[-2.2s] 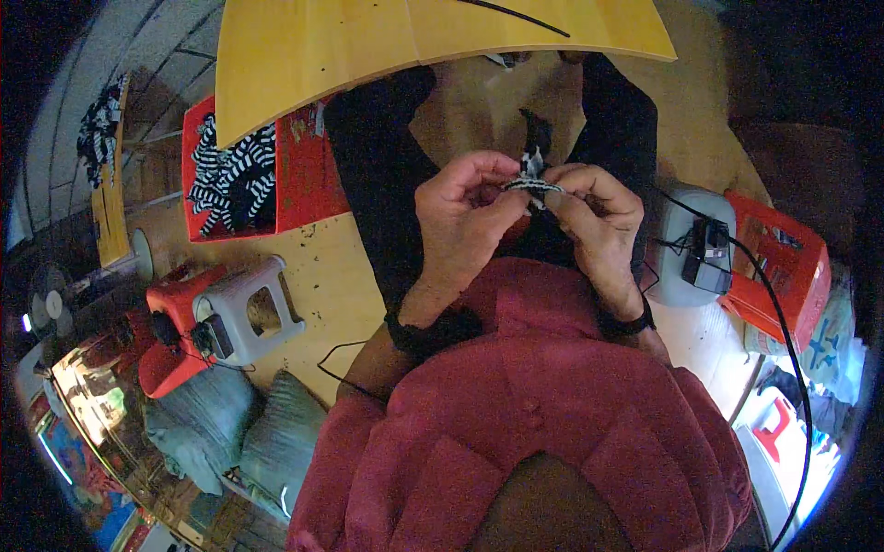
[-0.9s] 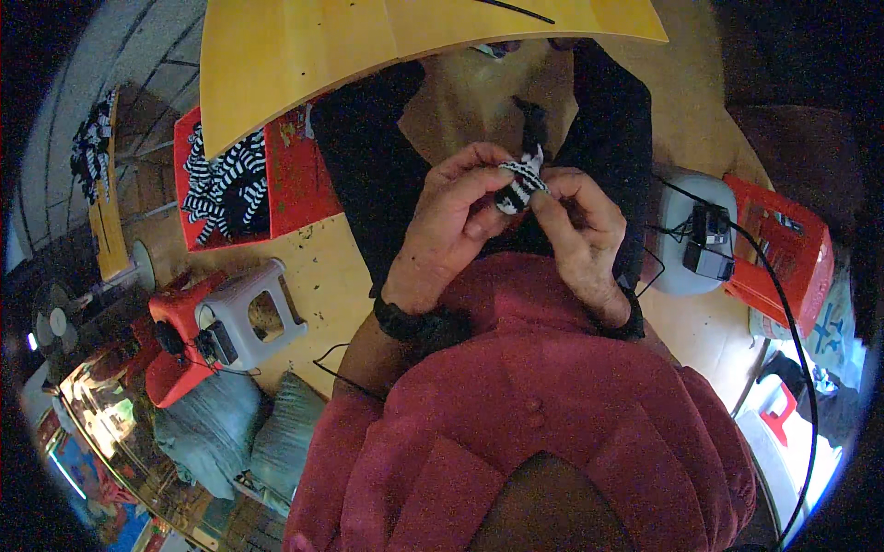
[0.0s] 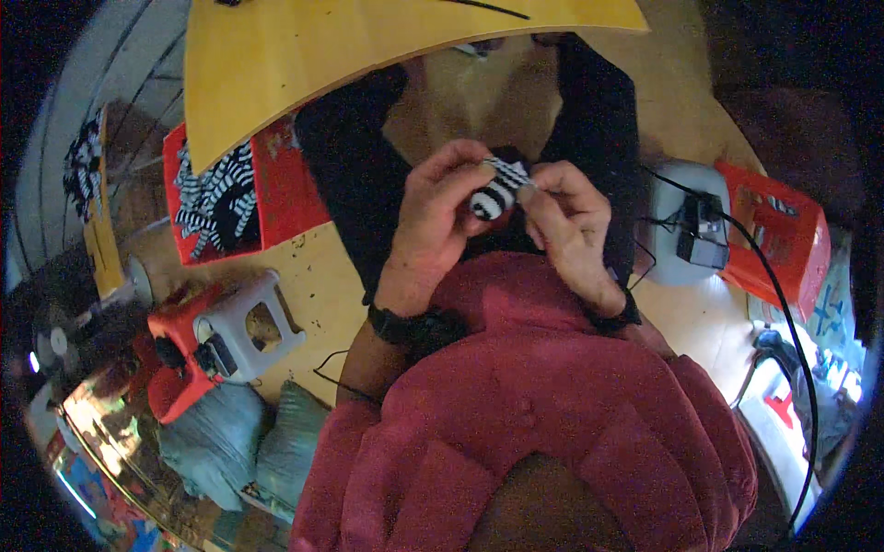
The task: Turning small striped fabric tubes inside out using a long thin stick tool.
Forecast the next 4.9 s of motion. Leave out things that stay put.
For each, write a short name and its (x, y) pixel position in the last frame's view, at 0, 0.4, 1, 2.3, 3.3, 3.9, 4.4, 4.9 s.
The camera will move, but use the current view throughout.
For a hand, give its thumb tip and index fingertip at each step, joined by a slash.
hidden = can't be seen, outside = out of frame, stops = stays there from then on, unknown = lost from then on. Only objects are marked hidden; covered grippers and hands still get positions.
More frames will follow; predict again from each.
black-and-white striped fabric tube: (499, 185) (506, 192) (498, 201) (531, 240) (545, 244) (529, 261) (521, 257) (481, 243)
left hand: (488, 165)/(488, 157) (478, 182)/(484, 159) (486, 178)/(485, 165) (505, 242)/(510, 215) (523, 272)/(524, 265) (504, 261)/(497, 247) (492, 248)/(482, 236) (453, 221)/(449, 214)
right hand: (529, 191)/(528, 196) (528, 176)/(526, 183) (528, 205)/(535, 203) (555, 241)/(558, 223) (555, 237)/(558, 219) (552, 270)/(558, 257) (554, 273)/(560, 258) (532, 204)/(525, 185)

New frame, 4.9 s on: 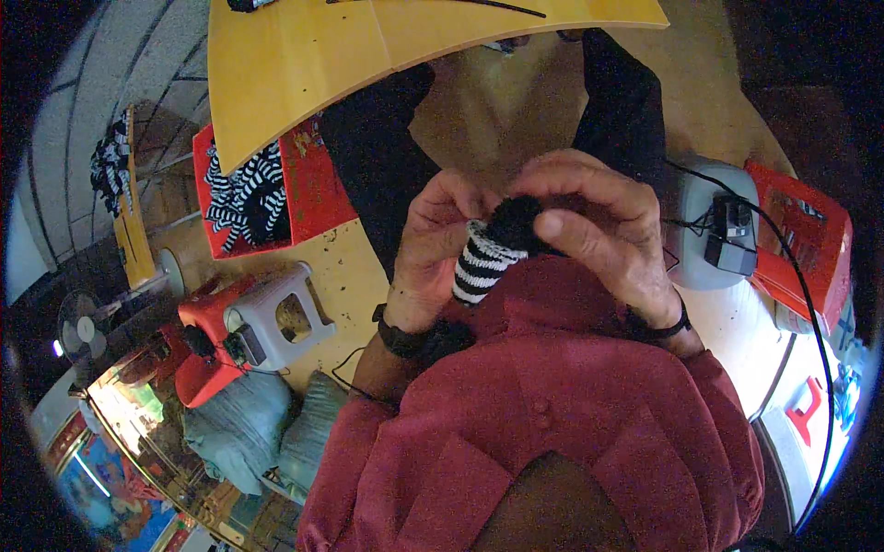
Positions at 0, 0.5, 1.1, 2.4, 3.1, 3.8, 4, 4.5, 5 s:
black-and-white striped fabric tube: (495, 246) (481, 234) (477, 228) (499, 231) (512, 262) (489, 245) (483, 208) (374, 150) (322, 159)
long thin black stick: (483, 3) (483, 3) (483, 3) (483, 3) (483, 3) (483, 3) (483, 3) outside (386, 18)
left hand: (467, 222)/(466, 215) (493, 220)/(490, 205) (483, 215)/(493, 193) (483, 207)/(481, 185) (491, 220)/(495, 206) (482, 193)/(477, 175) (466, 185)/(460, 157) (325, 143)/(354, 107) (282, 138)/(305, 138)
right hand: (545, 207)/(538, 188) (534, 196)/(533, 186) (537, 215)/(532, 178) (537, 219)/(538, 199) (533, 217)/(529, 202) (515, 206)/(512, 199) (514, 175)/(508, 184) (487, 30)/(488, 18) (505, 43)/(504, 36)

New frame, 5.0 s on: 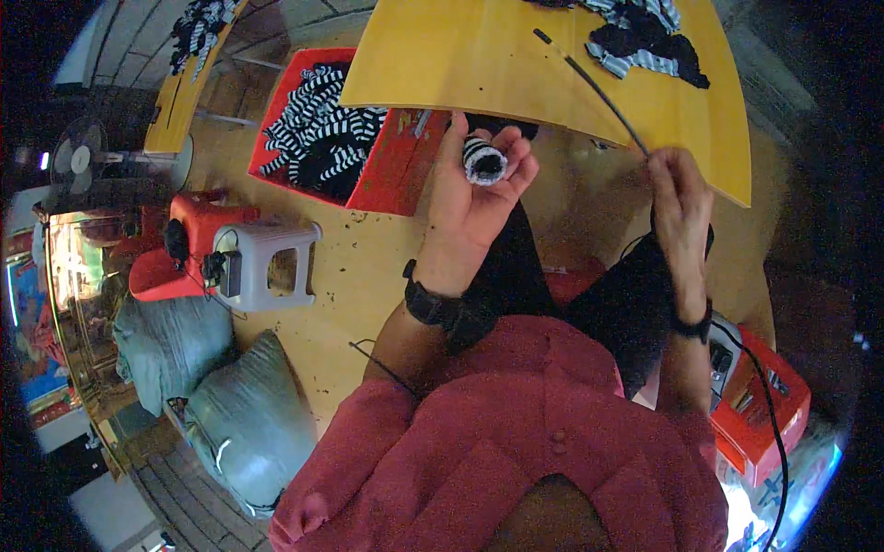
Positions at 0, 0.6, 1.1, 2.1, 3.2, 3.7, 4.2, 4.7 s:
black-and-white striped fabric tube: (482, 160) (509, 173) (524, 211) (555, 212) (555, 220) (562, 199) (554, 197) (591, 217)
long thin black stick: (597, 91) (578, 241) (569, 255) (593, 284) hidden hidden hidden hidden
left hand: (454, 116)/(484, 134) (471, 108)/(494, 133) (482, 113)/(514, 165) (573, 172)/(583, 168) (556, 132)/(566, 165) (591, 207)/(598, 219) (579, 189)/(622, 211) (568, 193)/(602, 153)
right hand: (656, 167)/(656, 160) (630, 299)/(629, 284) (608, 322)/(607, 311) (607, 310)/(600, 305) (596, 312)/(588, 314) (598, 304)/(593, 310) (614, 301)/(611, 289) (608, 301)/(592, 306)

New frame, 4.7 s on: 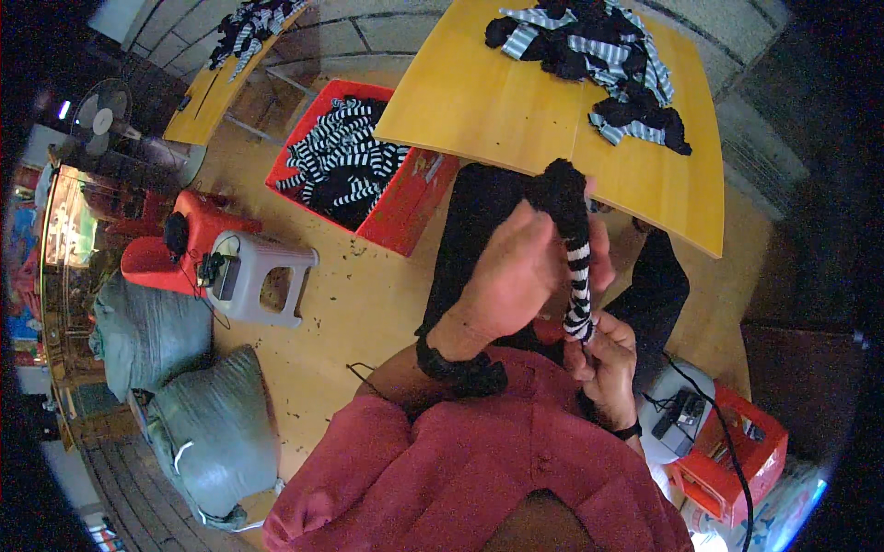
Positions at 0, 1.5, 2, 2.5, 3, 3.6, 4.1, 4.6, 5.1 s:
black-and-white striped fabric tube: (576, 248) (573, 268) (579, 255) (571, 270) (573, 255) (567, 271) (587, 264) (565, 255) (562, 262)
left hand: (561, 218)/(587, 195) (560, 229)/(583, 226) (554, 211)/(575, 196) (555, 204)/(587, 185) (560, 207)/(563, 181) (573, 242)/(580, 228) (543, 213)/(584, 180) (547, 193)/(540, 166) (545, 200)/(547, 170)
right hand: (587, 327)/(573, 332) (582, 344)/(575, 341) (578, 337)/(569, 335) (580, 343)/(575, 341) (583, 337)/(575, 337) (579, 343)/(573, 342) (593, 345)/(571, 349) (582, 346)/(573, 345) (584, 342)/(579, 344)

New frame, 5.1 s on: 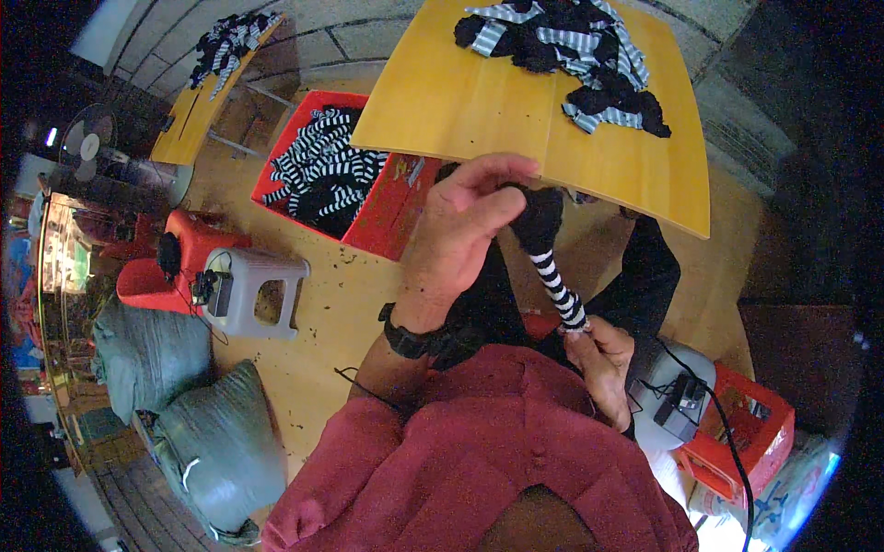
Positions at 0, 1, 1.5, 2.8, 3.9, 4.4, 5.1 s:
black-and-white striped fabric tube: (540, 254) (554, 257) (558, 298) (543, 226) (570, 252) (567, 257) (546, 253)
left hand: (514, 193)/(515, 163) (541, 226)/(557, 188) (507, 200)/(561, 228) (515, 188)/(529, 178) (560, 235)/(567, 230) (553, 208)/(547, 200) (538, 192)/(566, 209)

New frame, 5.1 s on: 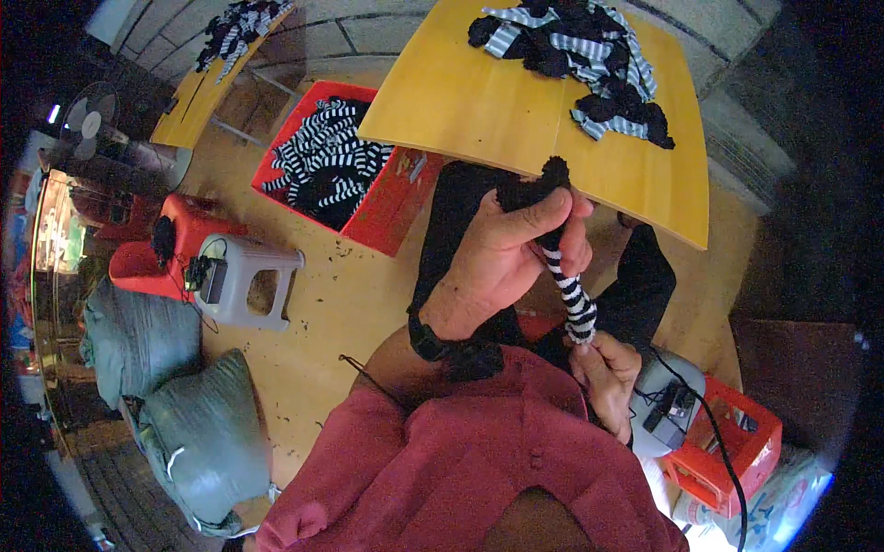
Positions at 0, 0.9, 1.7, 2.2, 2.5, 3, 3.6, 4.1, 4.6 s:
black-and-white striped fabric tube: (552, 254) (571, 239) (570, 265) (593, 261) (589, 255) (559, 258) (568, 264) (555, 271) (575, 269)
left hand: (554, 193)/(578, 211) (601, 250)/(614, 287) (565, 222)/(587, 208) (595, 274)/(612, 275) (597, 271)/(612, 266) (529, 176)/(564, 198) (567, 209)/(582, 230) (528, 172)/(548, 193) (534, 164)/(573, 179)
right hand: (582, 345)/(572, 346) (570, 342)/(559, 347) (579, 349)/(573, 350) (585, 343)/(574, 341) (584, 321)/(573, 331) (578, 349)/(582, 328) (592, 344)/(585, 311) (581, 349)/(576, 320) (598, 349)/(591, 328)

